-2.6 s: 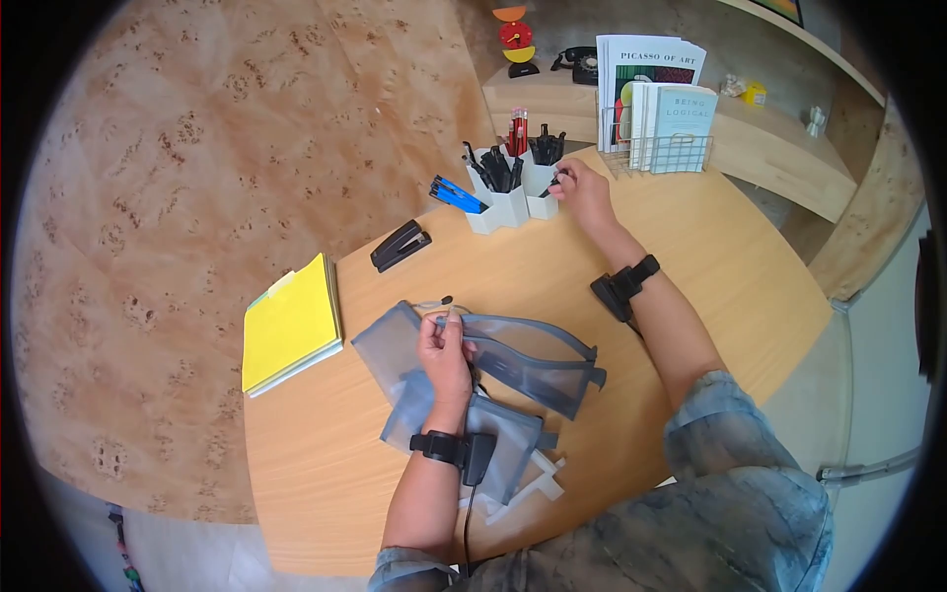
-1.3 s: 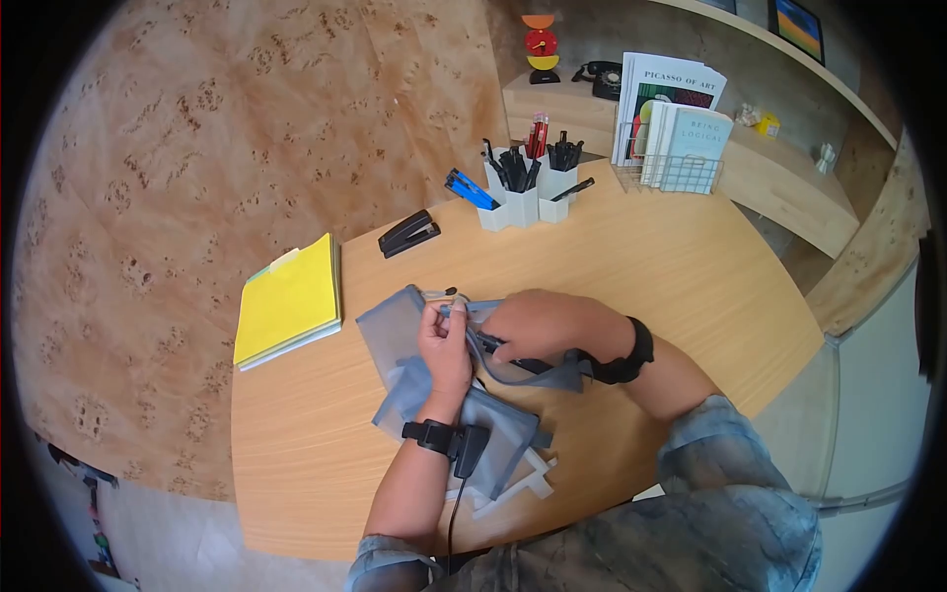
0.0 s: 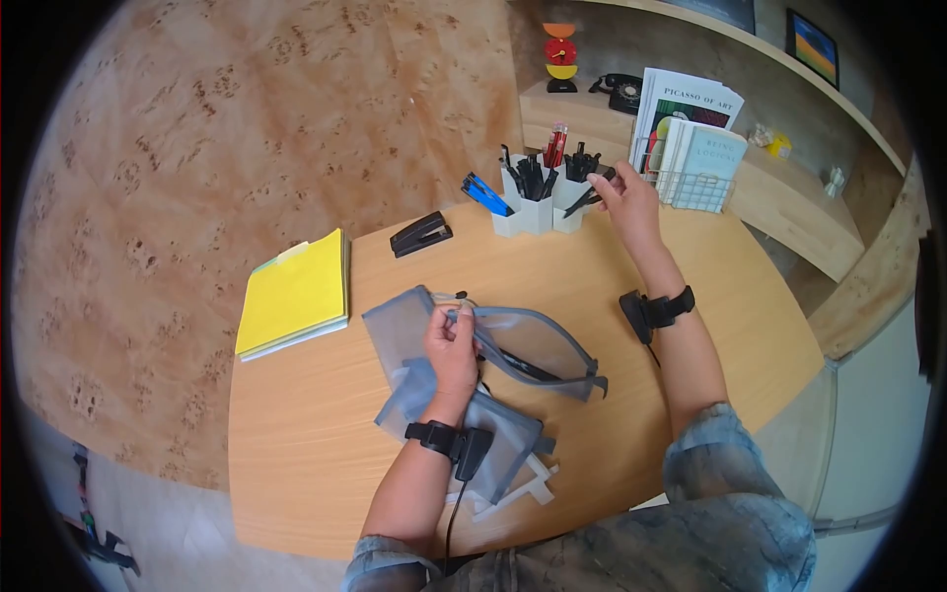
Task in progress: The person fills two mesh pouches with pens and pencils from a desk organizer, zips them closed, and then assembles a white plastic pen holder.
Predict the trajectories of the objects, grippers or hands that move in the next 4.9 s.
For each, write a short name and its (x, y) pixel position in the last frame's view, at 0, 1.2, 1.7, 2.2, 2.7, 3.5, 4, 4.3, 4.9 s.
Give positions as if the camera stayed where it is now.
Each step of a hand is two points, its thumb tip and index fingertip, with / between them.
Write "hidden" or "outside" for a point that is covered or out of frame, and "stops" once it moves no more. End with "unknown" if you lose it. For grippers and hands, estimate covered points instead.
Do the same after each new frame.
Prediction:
gray mesh zipper pouch: (530, 351) (534, 350) (533, 349) (530, 361) (532, 377) (524, 353) (523, 353) (526, 354) (537, 376)
black pen: (589, 194) (570, 193) (575, 199) stops
black pen: hidden hidden hidden hidden hidden (566, 176) (566, 184) (565, 197) (565, 197)
black pen: hidden hidden hidden hidden hidden (521, 380) (521, 380) (521, 380) (513, 361)
right hand: (596, 179)/(607, 178) (585, 182)/(593, 173) (585, 202)/(577, 186) (513, 317)/(507, 313) (507, 368)/(505, 359) (587, 149)/(587, 140) (580, 155)/(583, 147) (505, 288)/(505, 286) (513, 365)/(511, 351)

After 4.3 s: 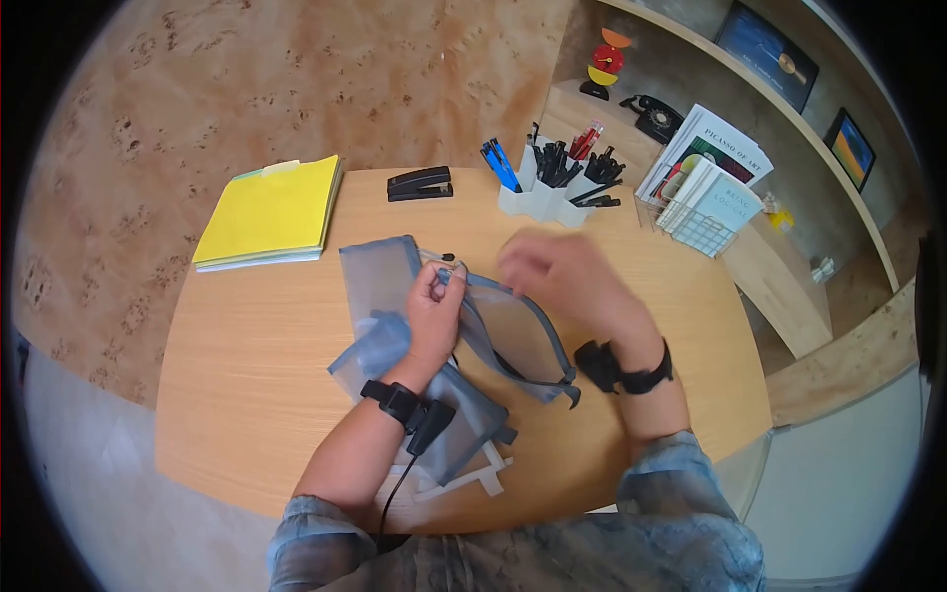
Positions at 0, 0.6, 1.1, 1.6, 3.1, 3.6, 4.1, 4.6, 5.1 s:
gray mesh zipper pouch: (511, 336) (517, 361) (519, 334) (515, 338) (467, 365) stops
black pen: (506, 364) (501, 340) (632, 157) (593, 202) hidden hidden hidden hidden hidden
left hand: (461, 270)/(458, 281) (469, 275)/(465, 284) (461, 272)/(458, 285) (460, 267)/(457, 277) (467, 300)/(453, 311) stops
right hand: (519, 263)/(517, 260) (498, 344)/(497, 330) (641, 153)/(644, 154) (535, 286)/(535, 243) (585, 199)/(583, 195) (594, 200)/(588, 196) (631, 204)/(643, 192) (589, 183)/(602, 194) (604, 177)/(608, 212)

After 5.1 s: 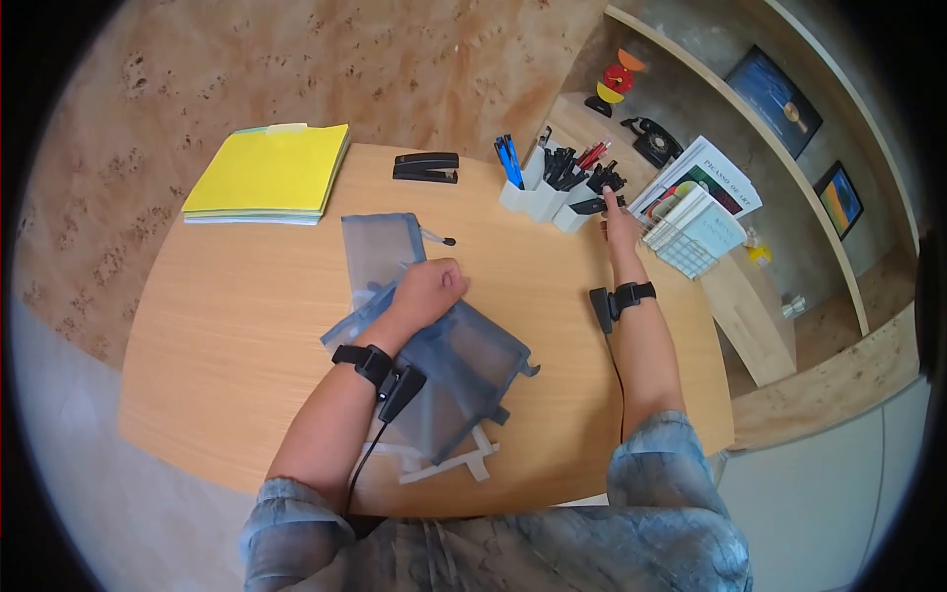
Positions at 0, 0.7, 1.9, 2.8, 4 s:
gray mesh zipper pouch: (466, 348) (468, 346) (466, 346) (479, 332) (487, 262)
gray mesh zipper pouch: (382, 256) (382, 256) (382, 256) (382, 256) (436, 260)
left hand: (463, 282)/(450, 288) (463, 283)/(451, 287) (463, 283)/(452, 287) (371, 243)/(364, 249) (477, 204)/(471, 205)
right hand: (606, 189)/(603, 222) (594, 197)/(591, 192) (536, 264)/(532, 264) (507, 314)/(514, 315) (509, 295)/(502, 274)

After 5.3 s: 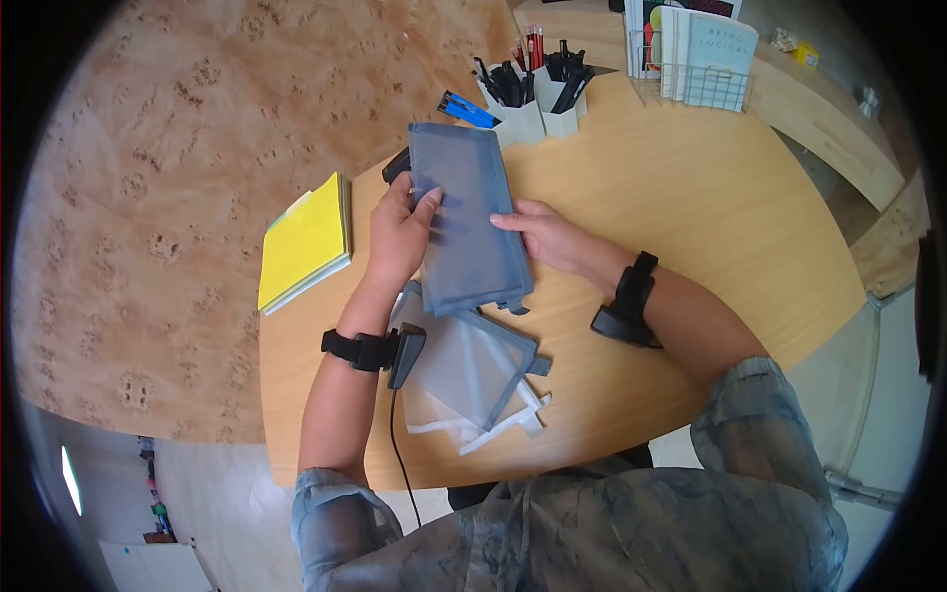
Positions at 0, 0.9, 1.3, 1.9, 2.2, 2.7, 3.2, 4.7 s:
gray mesh zipper pouch: (468, 219) (480, 225) (474, 244) (468, 265) (468, 261) (471, 251) (473, 246) (478, 245)
gray mesh zipper pouch: (466, 360) (455, 355) (443, 338) (429, 291) (441, 297) hidden hidden hidden
white mesh zipper pouch: (496, 422) (496, 422) (496, 422) (496, 422) (496, 422) (496, 422) (496, 422) (418, 344)
left hand: (438, 192)/(436, 186) (393, 311)/(373, 307) (376, 310)/(376, 311) (384, 216)/(404, 215) (375, 194)/(408, 204) (416, 200)/(391, 189) (418, 199)/(398, 192) (376, 285)/(388, 287)
right hand: (493, 219)/(485, 211) (499, 212)/(488, 211) (490, 230)/(477, 233) (485, 244)/(468, 244) (484, 243)/(466, 242) (483, 237)/(470, 235) stops

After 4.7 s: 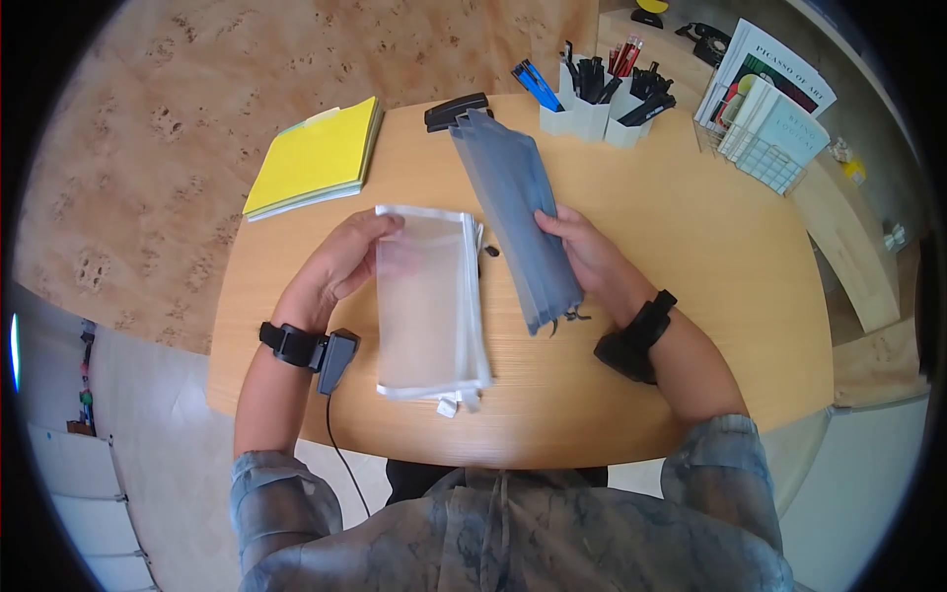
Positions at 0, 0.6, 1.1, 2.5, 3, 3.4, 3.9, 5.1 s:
gray mesh zipper pouch: (518, 219) (513, 233) (508, 223) (524, 215) (522, 209) (525, 209) (526, 210) (476, 141)
white mesh zipper pouch: (429, 302) (457, 223) (463, 234) (478, 219) hidden hidden hidden hidden
white mesh zipper pouch: (422, 389) (422, 389) (422, 389) (440, 219) (484, 193) (481, 207) (466, 263) hidden
left hand: (399, 223)/(409, 230) (434, 136)/(450, 149) (470, 124)/(476, 149) (425, 187)/(426, 194) (478, 145)/(480, 145) (490, 140)/(486, 143) (523, 183)/(508, 156) (350, 118)/(443, 54)
right hand: (536, 212)/(518, 207) (533, 221)/(507, 216) (529, 220)/(507, 209) (538, 217)/(517, 199) (539, 215)/(519, 195) (540, 211)/(522, 192) (540, 209)/(528, 185) (563, 182)/(615, 84)

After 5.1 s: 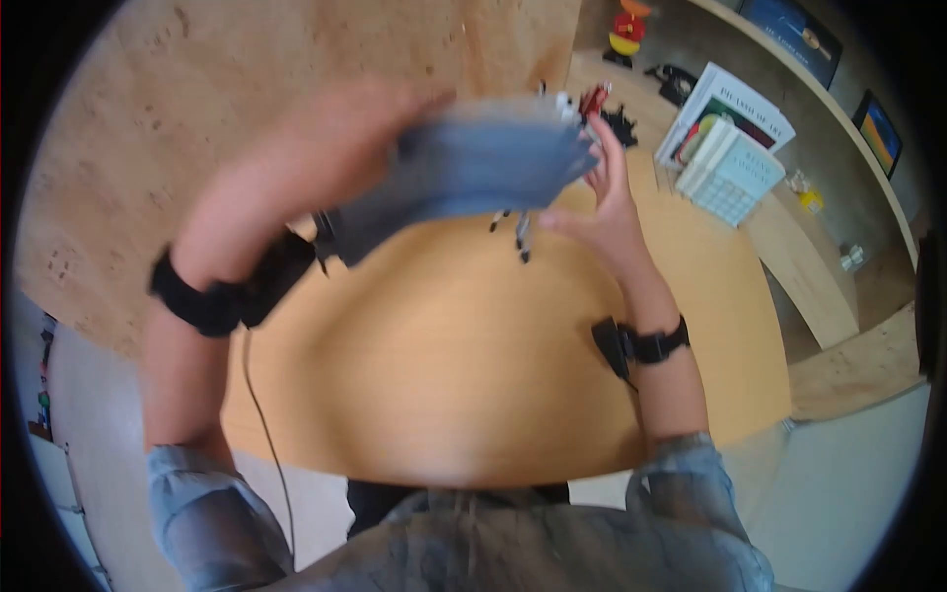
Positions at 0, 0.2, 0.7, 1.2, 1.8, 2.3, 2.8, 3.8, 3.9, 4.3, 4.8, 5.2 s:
gray mesh zipper pouch: (466, 175) (482, 196) (495, 193) (691, 173) (741, 253) (754, 226) (735, 246) (750, 267) (749, 268) (750, 276) stops
left hand: (355, 142)/(446, 94) (366, 163)/(449, 116) (404, 144)/(450, 102) (423, 261)/(430, 247) (447, 295)/(456, 293) (449, 297)/(457, 297) (450, 298)/(457, 298) (450, 299)/(455, 298) (449, 299)/(455, 299) (450, 300)/(456, 298) (444, 295)/(454, 293) (416, 261)/(420, 255)
right hand: (535, 215)/(587, 129) (530, 228)/(546, 165) (554, 220)/(566, 182) (716, 238)/(728, 223) (740, 278)/(740, 281) (752, 263)/(758, 264) (738, 280)/(733, 280) (749, 293)/(756, 299) (755, 298)/(763, 307) (662, 237)/(659, 237) (471, 238)/(467, 238) (465, 242)/(463, 243)

